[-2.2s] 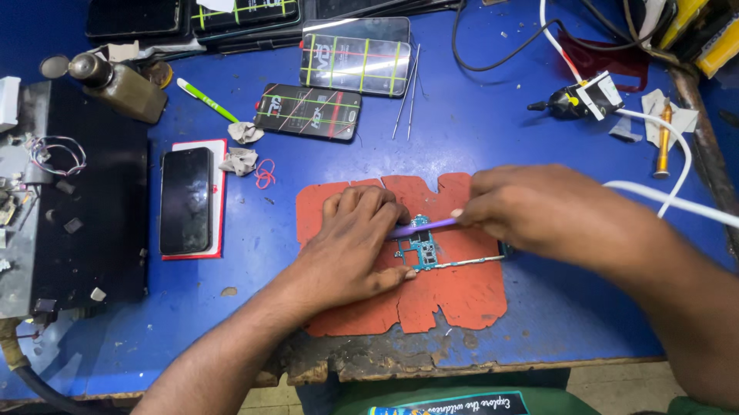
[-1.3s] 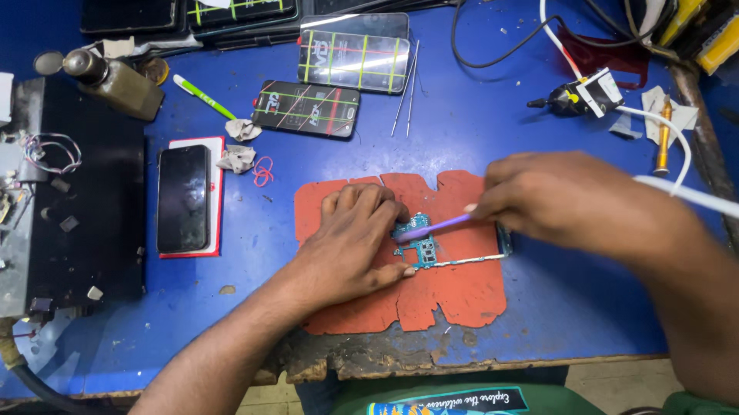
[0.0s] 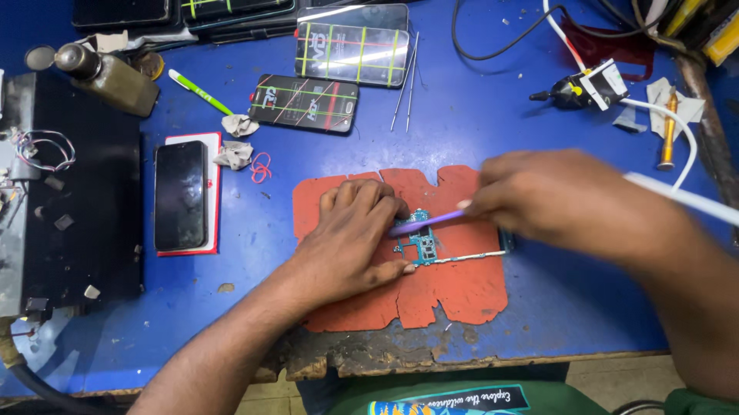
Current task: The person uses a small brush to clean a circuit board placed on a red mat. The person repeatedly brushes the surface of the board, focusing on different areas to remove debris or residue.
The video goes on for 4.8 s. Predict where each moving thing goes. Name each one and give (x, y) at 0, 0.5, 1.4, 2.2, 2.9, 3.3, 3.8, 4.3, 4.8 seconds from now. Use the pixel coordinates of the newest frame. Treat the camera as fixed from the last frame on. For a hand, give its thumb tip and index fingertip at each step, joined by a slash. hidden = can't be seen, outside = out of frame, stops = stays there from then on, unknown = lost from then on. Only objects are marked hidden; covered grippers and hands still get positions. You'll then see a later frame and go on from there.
purple toothbrush: (443, 218) (451, 209) (451, 210) (461, 210) (469, 210) (459, 216) (452, 228) (465, 224) (446, 232)
right hand: (488, 225)/(449, 212) (488, 221)/(464, 207) (495, 219)/(467, 204) (499, 220)/(474, 206) (511, 220)/(487, 207) (503, 222)/(484, 209) (499, 230)/(471, 219) (506, 231)/(482, 219) (507, 231)/(483, 222)

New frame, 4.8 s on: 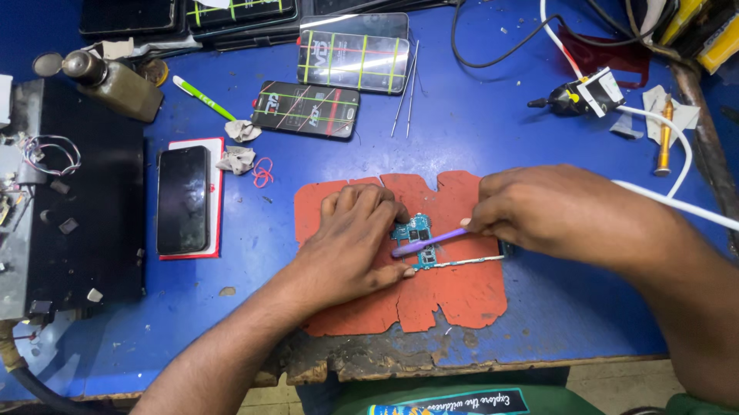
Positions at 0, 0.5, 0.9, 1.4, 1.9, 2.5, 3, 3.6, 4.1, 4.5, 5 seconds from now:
purple toothbrush: (446, 236) (469, 226) (466, 224) (441, 232) (466, 215) (442, 222) (459, 213) (449, 224) (454, 221) (448, 224) (447, 224)
right hand: (505, 235)/(482, 227) (509, 230)/(487, 220) (497, 229)/(475, 215) (495, 229)/(464, 221) (501, 222)/(479, 209) (491, 229)/(466, 213) (500, 225)/(475, 212) (499, 230)/(467, 220) (489, 231)/(468, 215) (502, 229)/(472, 217) (499, 228)/(467, 218)

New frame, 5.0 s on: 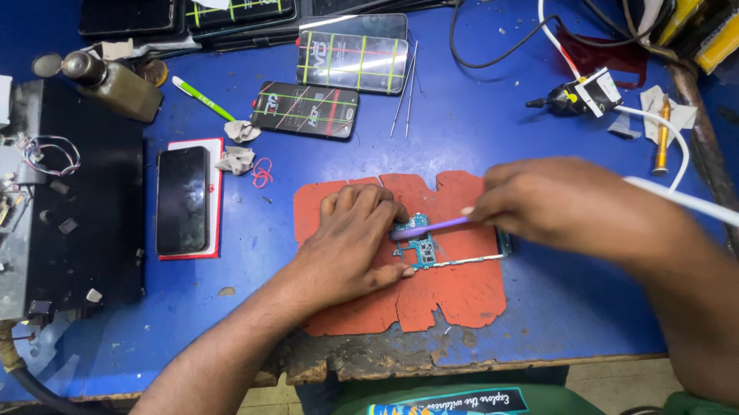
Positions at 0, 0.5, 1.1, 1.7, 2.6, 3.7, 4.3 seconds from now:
purple toothbrush: (447, 224) (461, 218) (454, 220) (439, 229) (468, 218) (469, 218) (451, 228)
right hand: (498, 227)/(467, 217) (494, 231)/(471, 217) (504, 232)/(479, 219) (495, 234)/(470, 220) (501, 226)/(481, 212) (510, 226)/(490, 212) (496, 232)/(472, 220)

